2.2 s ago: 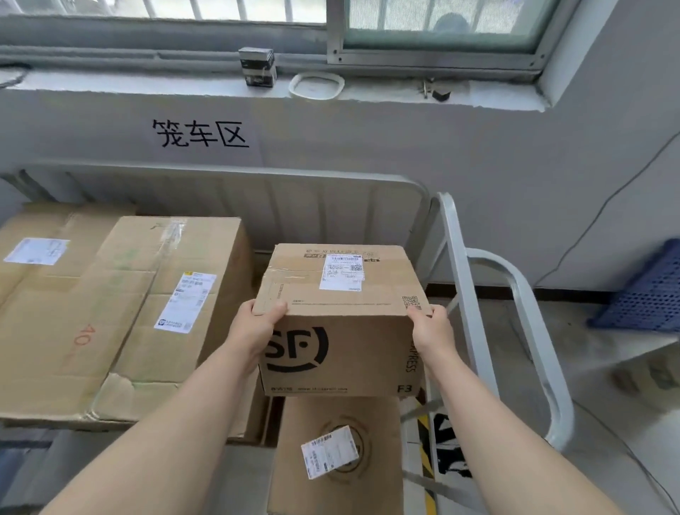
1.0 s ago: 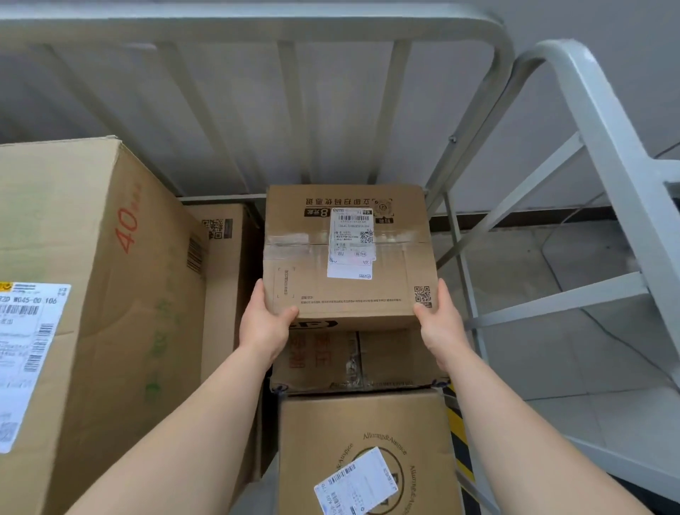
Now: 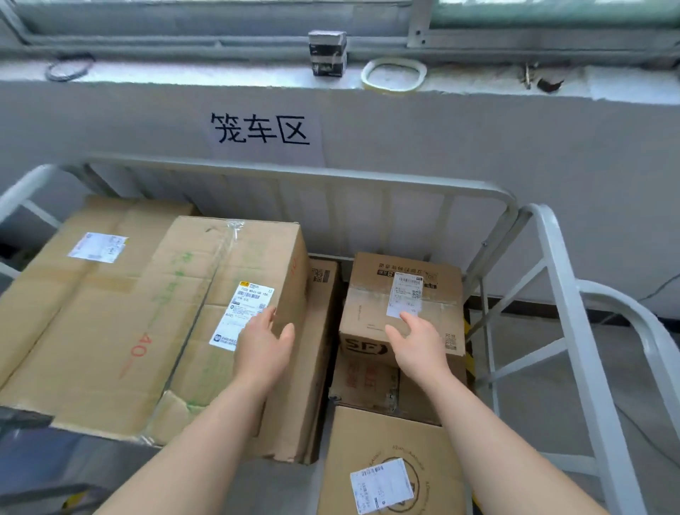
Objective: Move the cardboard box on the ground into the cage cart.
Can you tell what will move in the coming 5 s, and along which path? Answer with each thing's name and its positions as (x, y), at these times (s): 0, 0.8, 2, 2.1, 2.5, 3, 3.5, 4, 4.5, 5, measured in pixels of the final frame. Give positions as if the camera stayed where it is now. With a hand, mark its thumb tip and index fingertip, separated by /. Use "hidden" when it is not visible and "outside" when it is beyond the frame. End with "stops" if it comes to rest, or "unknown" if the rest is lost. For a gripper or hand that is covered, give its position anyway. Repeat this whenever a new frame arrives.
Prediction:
large cardboard box with red 40: (191, 324) (242, 325) (385, 481) (392, 487) (394, 469) (394, 476) outside stops
left hand: (287, 323)/(270, 305) (148, 334)/(116, 330) (312, 493)/(274, 472) (324, 494)/(287, 476) (342, 482)/(305, 454) (337, 484)/(298, 442) (341, 492)/(334, 445) outside unknown
right hand: (388, 323)/(401, 309) (240, 343)/(254, 329) (460, 512)/(465, 495) (467, 510)/(473, 495) (453, 489)/(481, 470) (439, 500)/(495, 479) outside/(481, 473) outside unknown

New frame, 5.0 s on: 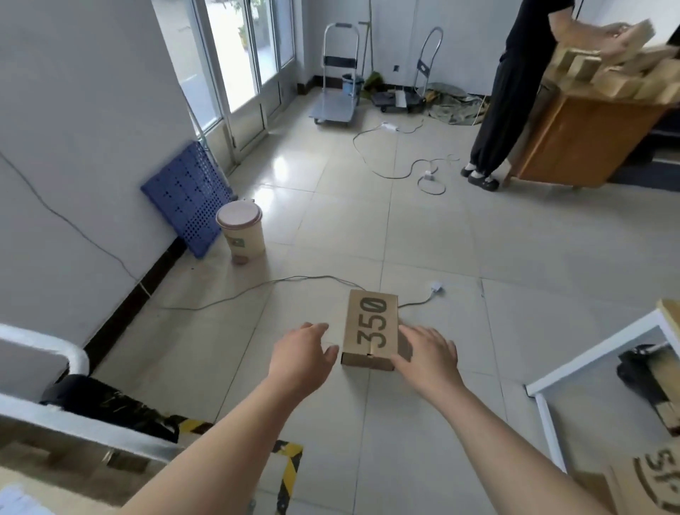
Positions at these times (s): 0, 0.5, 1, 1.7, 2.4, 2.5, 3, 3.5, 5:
350 Boost shoe box: (371, 327) (371, 327) (371, 327) (370, 326) (352, 285) (341, 268) (247, 222) outside outside
left hand: (336, 340)/(326, 318) (361, 290)/(355, 282) (365, 309)/(357, 302) (358, 337)/(344, 332) (338, 294)/(318, 288) (328, 281)/(307, 275) (245, 260)/(199, 264) outside outside
right hand: (391, 350)/(398, 323) (411, 300)/(416, 289) (397, 316)/(403, 311) (377, 348)/(391, 333) (368, 290)/(382, 276) (361, 274)/(374, 259) (295, 227)/(290, 194) (45, 404)/(11, 333) outside

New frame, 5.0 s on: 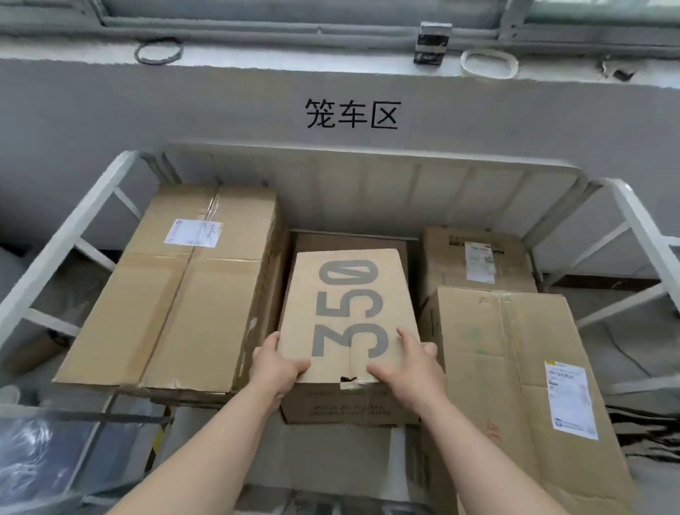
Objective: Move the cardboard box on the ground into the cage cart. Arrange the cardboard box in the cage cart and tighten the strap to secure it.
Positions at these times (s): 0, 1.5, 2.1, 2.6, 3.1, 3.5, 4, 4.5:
black strap with hooks: (648, 427) (648, 427) (648, 427) (648, 427) (667, 411) (669, 411) outside outside
left hand: (311, 361)/(288, 334) (387, 314)/(383, 289) outside/(655, 372) outside outside outside outside outside
right hand: (367, 363)/(399, 327) (481, 347)/(509, 314) outside outside outside outside outside outside

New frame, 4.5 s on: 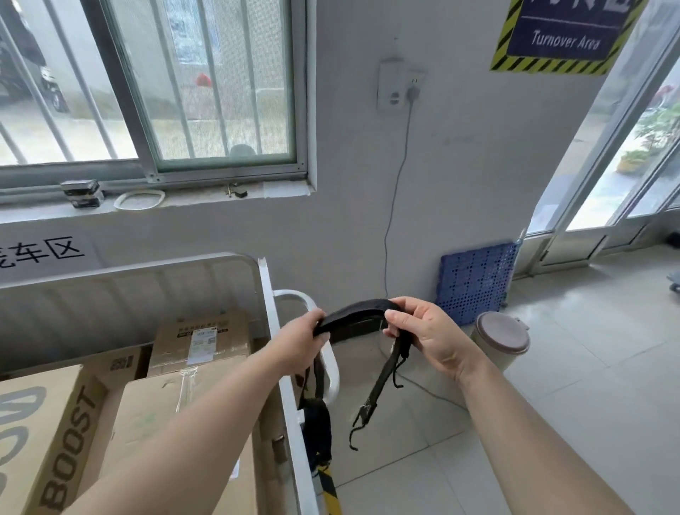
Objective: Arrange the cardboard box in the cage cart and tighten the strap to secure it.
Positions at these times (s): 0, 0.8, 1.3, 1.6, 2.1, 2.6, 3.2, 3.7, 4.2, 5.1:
black strap with hooks: (356, 311) (251, 247) (184, 359) (187, 373) (218, 381) (194, 350) (189, 438) (229, 427) (274, 396) (275, 387)
left hand: (328, 332)/(328, 330) (187, 226)/(184, 222) (153, 292)/(110, 302) (113, 294)/(81, 316) (133, 334)/(108, 349) (64, 313)/(39, 325) (72, 401)/(59, 410) (157, 432)/(149, 412) (172, 441)/(187, 425) (171, 429)/(189, 421)
right hand: (385, 315)/(377, 312) (323, 279)/(325, 274) (289, 368)/(286, 361) (261, 417)/(264, 412) (292, 318)/(276, 319) (295, 241)/(270, 235) (269, 340)/(257, 355) (309, 335)/(302, 344) (353, 326)/(342, 330) (332, 349)/(324, 349)

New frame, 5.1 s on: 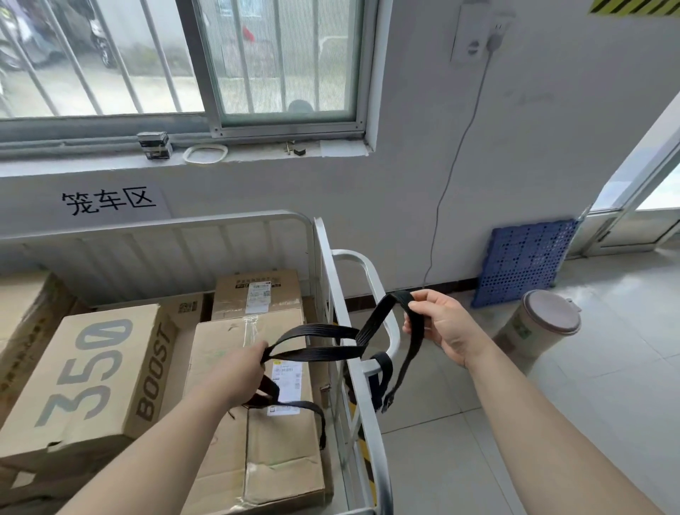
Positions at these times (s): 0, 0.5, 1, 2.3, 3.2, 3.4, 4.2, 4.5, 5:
black strap with hooks: (345, 338) (341, 334) (333, 308) (345, 337) (376, 302) (373, 300) (376, 283) (391, 271) (363, 312)
left hand: (256, 363)/(270, 359) (286, 318)/(284, 322) (281, 268)/(298, 271) (274, 341)/(285, 331) (269, 400)/(273, 400) (268, 404)/(272, 401) (361, 354)/(360, 321) (389, 336)/(390, 335) (366, 344)/(370, 344)
right hand: (409, 306)/(401, 305) (404, 306)/(398, 303) (393, 312)/(389, 300) (413, 231)/(407, 225) (510, 31)/(497, 17) (509, 66)/(500, 57) (492, 37)/(473, 35) (519, 18)/(497, 8) (437, 178)/(419, 176)

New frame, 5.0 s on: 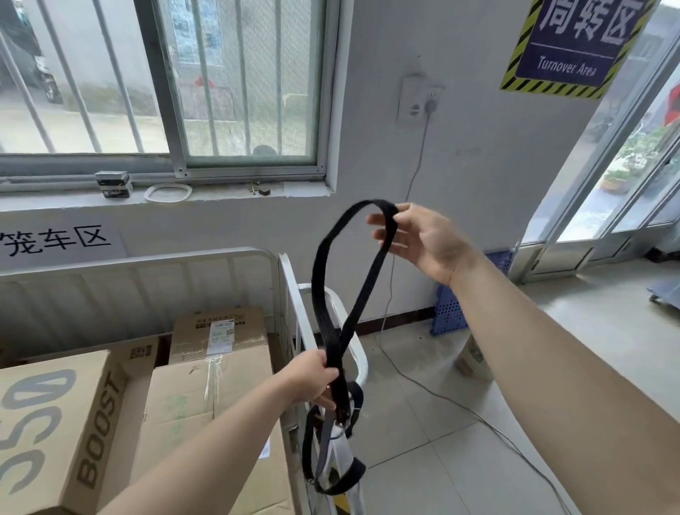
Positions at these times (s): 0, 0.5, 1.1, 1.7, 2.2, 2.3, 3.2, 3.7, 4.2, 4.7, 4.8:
black strap with hooks: (335, 340) (325, 331) (273, 258) (91, 443) (117, 410) (123, 406) (211, 359) (241, 337) (225, 337) (151, 333) (114, 343)
left hand: (337, 372)/(342, 372) (279, 353)/(288, 357) (157, 311)/(164, 306) (93, 273)/(93, 256) (90, 312)/(109, 287) (98, 322)/(118, 299) (221, 312)/(225, 319) (251, 300)/(254, 306) (233, 304)/(233, 315) (124, 329)/(120, 349) (82, 341)/(76, 362)
right hand: (394, 218)/(379, 216) (370, 273)/(361, 272) (301, 291)/(290, 284) (236, 334)/(224, 325) (164, 324)/(163, 332) (168, 317)/(164, 323) (255, 306)/(258, 303) (275, 302)/(276, 299) (267, 294)/(265, 295) (182, 318)/(180, 321) (148, 331)/(147, 332)

